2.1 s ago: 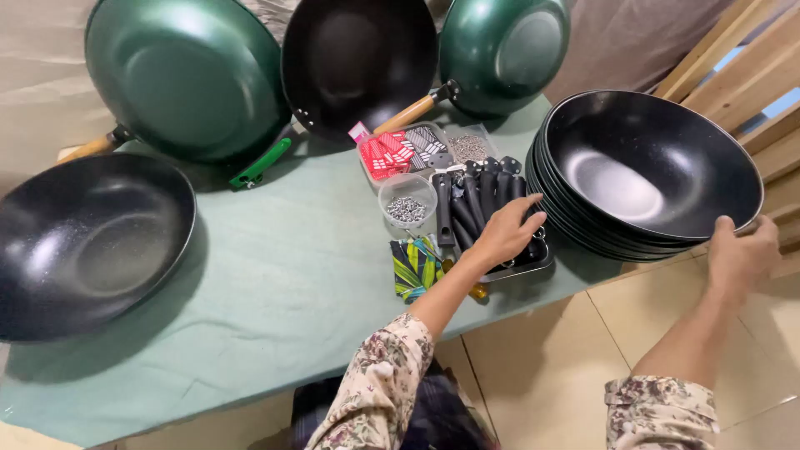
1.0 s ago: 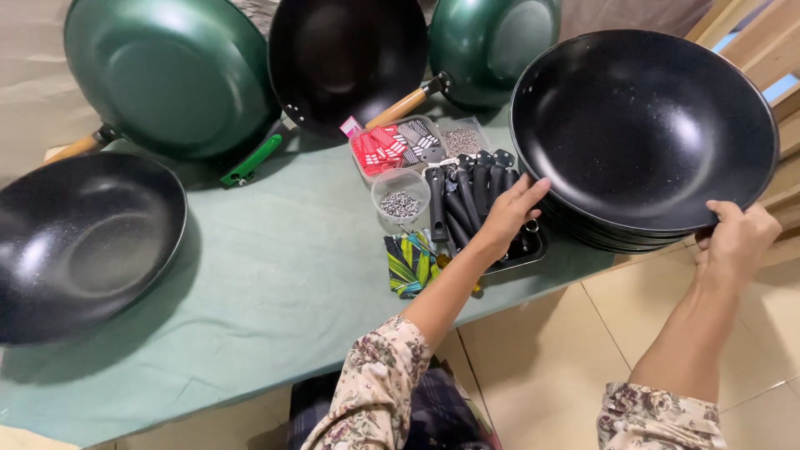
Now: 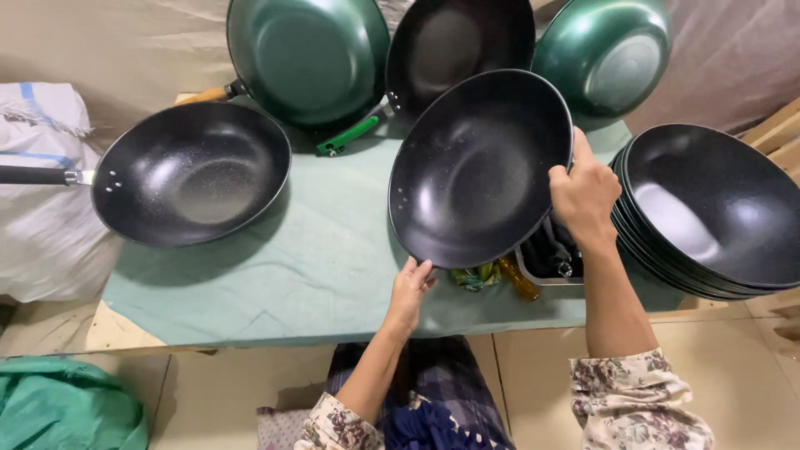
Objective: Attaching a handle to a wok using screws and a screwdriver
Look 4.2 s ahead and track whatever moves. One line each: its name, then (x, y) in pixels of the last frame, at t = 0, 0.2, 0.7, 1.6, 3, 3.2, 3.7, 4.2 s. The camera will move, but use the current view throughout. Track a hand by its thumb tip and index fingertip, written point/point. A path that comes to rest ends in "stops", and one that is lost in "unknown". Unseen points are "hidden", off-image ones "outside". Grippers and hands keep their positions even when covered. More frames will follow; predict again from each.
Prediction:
green wok with black interior: (480, 169) (461, 169) (430, 180) (357, 203) (374, 210) (371, 207) stops
left hand: (431, 261)/(421, 246) (429, 264)/(405, 262) (420, 261)/(422, 263) (275, 219)/(292, 219) (295, 210)/(296, 208) (294, 213)/(294, 207) (293, 231)/(288, 226) (361, 280)/(356, 273)
right hand: (561, 169)/(572, 129) (532, 156)/(540, 103) (469, 113)/(468, 87) (444, 212)/(443, 204) (430, 275)/(439, 255) (426, 275)/(435, 255) (423, 275)/(421, 261) (420, 273)/(421, 256)

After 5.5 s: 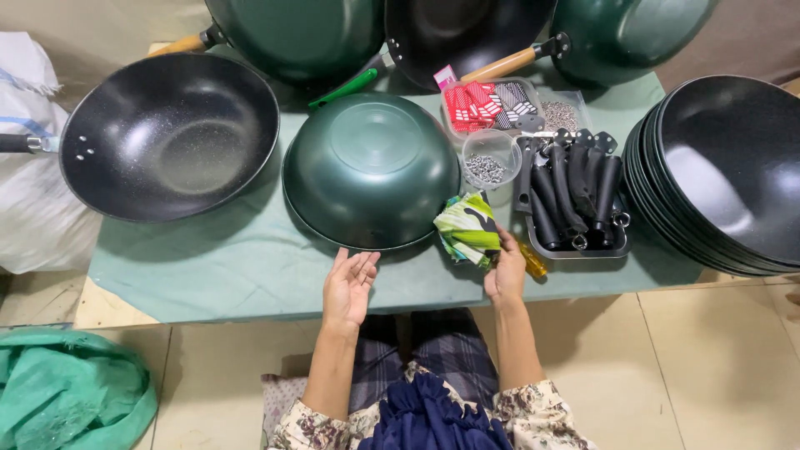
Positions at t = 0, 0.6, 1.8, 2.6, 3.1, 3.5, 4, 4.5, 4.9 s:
green leaf-patterned cloth: (469, 229) (481, 238) (400, 267) (373, 271) (373, 271) (371, 269) (377, 268) stops
left hand: (358, 259)/(347, 247) (352, 255)/(345, 238) (343, 239)/(345, 249) (356, 251)/(354, 243) (354, 254)/(348, 244) (349, 259)/(319, 251) (407, 238)/(415, 226) (506, 213)/(512, 200) (512, 223)/(518, 209)
right hand: (487, 239)/(495, 225) (497, 260)/(484, 247) (405, 272)/(413, 259) (380, 260)/(382, 253) (382, 263)/(386, 258) (384, 263)/(386, 259) (472, 240)/(466, 237) (524, 201)/(529, 195) (524, 215)/(536, 203)

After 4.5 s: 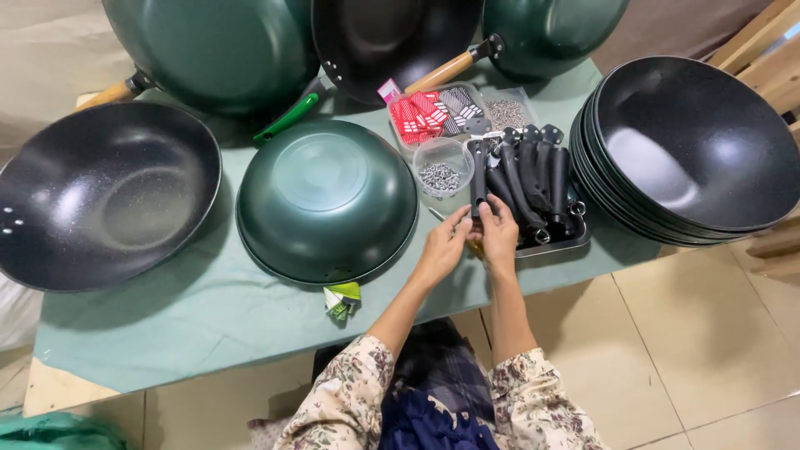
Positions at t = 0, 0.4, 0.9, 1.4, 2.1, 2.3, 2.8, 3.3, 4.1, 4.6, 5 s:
black handle with metal bracket: (479, 181) (483, 181) (384, 184) (330, 196) (323, 190) (323, 189) (322, 197) stops
left hand: (466, 219)/(471, 205) (472, 229)/(477, 213) (390, 244)/(388, 220) (332, 246)/(332, 225) (325, 241)/(326, 222) (322, 242)/(322, 222) (343, 261)/(358, 251) (440, 226)/(440, 195) stops
right hand: (484, 203)/(489, 196) (486, 217)/(496, 203) (403, 233)/(409, 213) (349, 239)/(353, 218) (344, 236)/(341, 219) (344, 237)/(340, 219) (412, 219)/(404, 206) (453, 169)/(435, 168) (439, 172)/(436, 172) stops

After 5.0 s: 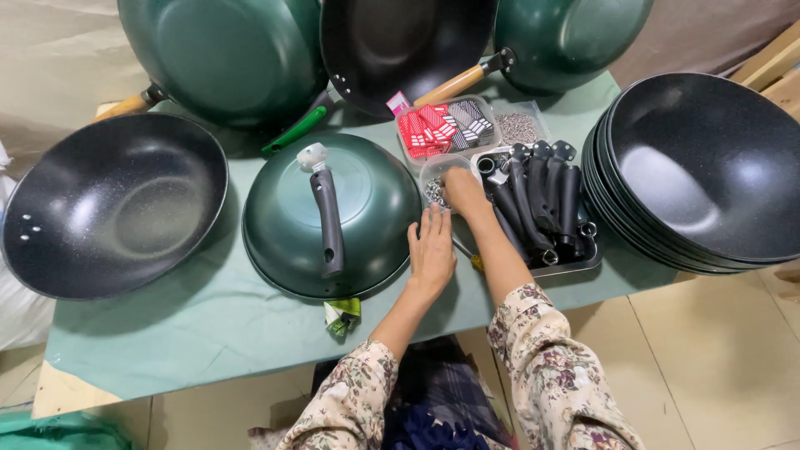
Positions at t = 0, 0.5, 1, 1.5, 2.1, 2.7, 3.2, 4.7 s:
small bunch of silver screws: hidden hidden (431, 187) (413, 213) (389, 249) hidden hidden hidden
left hand: (448, 244)/(446, 211) (446, 243)/(446, 211) (444, 259)/(440, 238) (381, 307)/(386, 287) (370, 300)/(377, 282) (435, 232)/(437, 208) (431, 225)/(433, 214) (428, 219)/(435, 204)
right hand: (443, 189)/(446, 186) (437, 172)/(434, 169) (430, 179)/(422, 170) (372, 204)/(354, 221) (391, 216)/(368, 223) (465, 177)/(449, 166) (434, 180)/(433, 177) (440, 176)/(441, 179)

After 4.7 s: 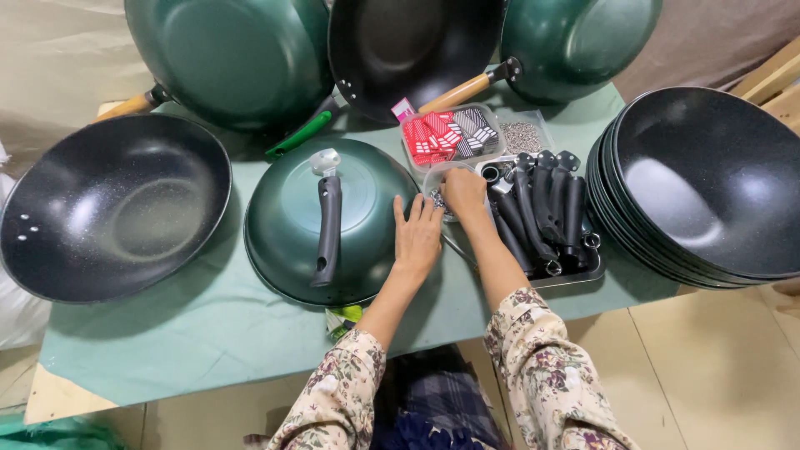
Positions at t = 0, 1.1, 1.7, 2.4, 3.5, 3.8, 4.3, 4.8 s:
black handle with metal bracket: (330, 221) (330, 221) (319, 230) (382, 306) (363, 376) stops
left hand: (433, 225)/(441, 210) (398, 303)/(412, 290) (313, 319)/(301, 304) (316, 307)/(306, 294) (327, 293)/(349, 304) (326, 294)/(355, 301) (347, 296)/(359, 310) (348, 294)/(359, 303)
right hand: (445, 182)/(446, 185) (397, 210)/(392, 220) (316, 243)/(331, 275) (390, 335)/(379, 332) (373, 411)/(357, 408) stops

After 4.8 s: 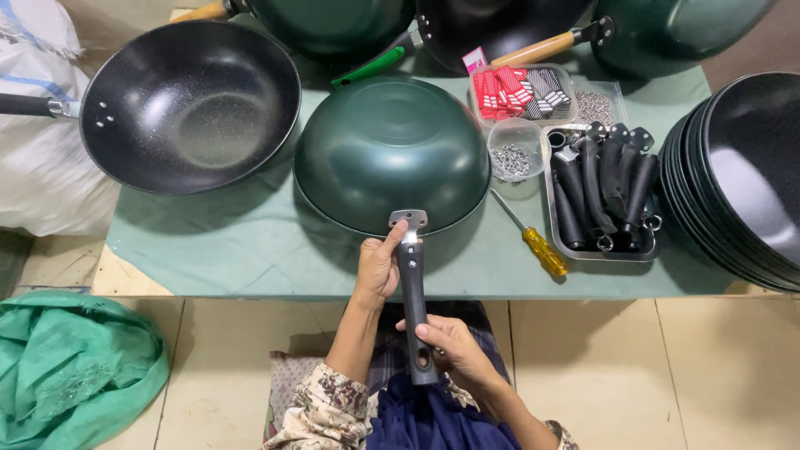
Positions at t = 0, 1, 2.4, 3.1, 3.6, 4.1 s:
left hand: (405, 224)/(413, 235) (403, 229)/(405, 229) (405, 225)/(407, 227) (408, 223)/(409, 221) (407, 222)/(405, 217) (407, 221)/(404, 215)
right hand: (416, 328)/(399, 327) (459, 285)/(444, 277) (462, 245)/(456, 238) (426, 240)/(431, 223) (421, 218)/(421, 203) (423, 206)/(423, 189)

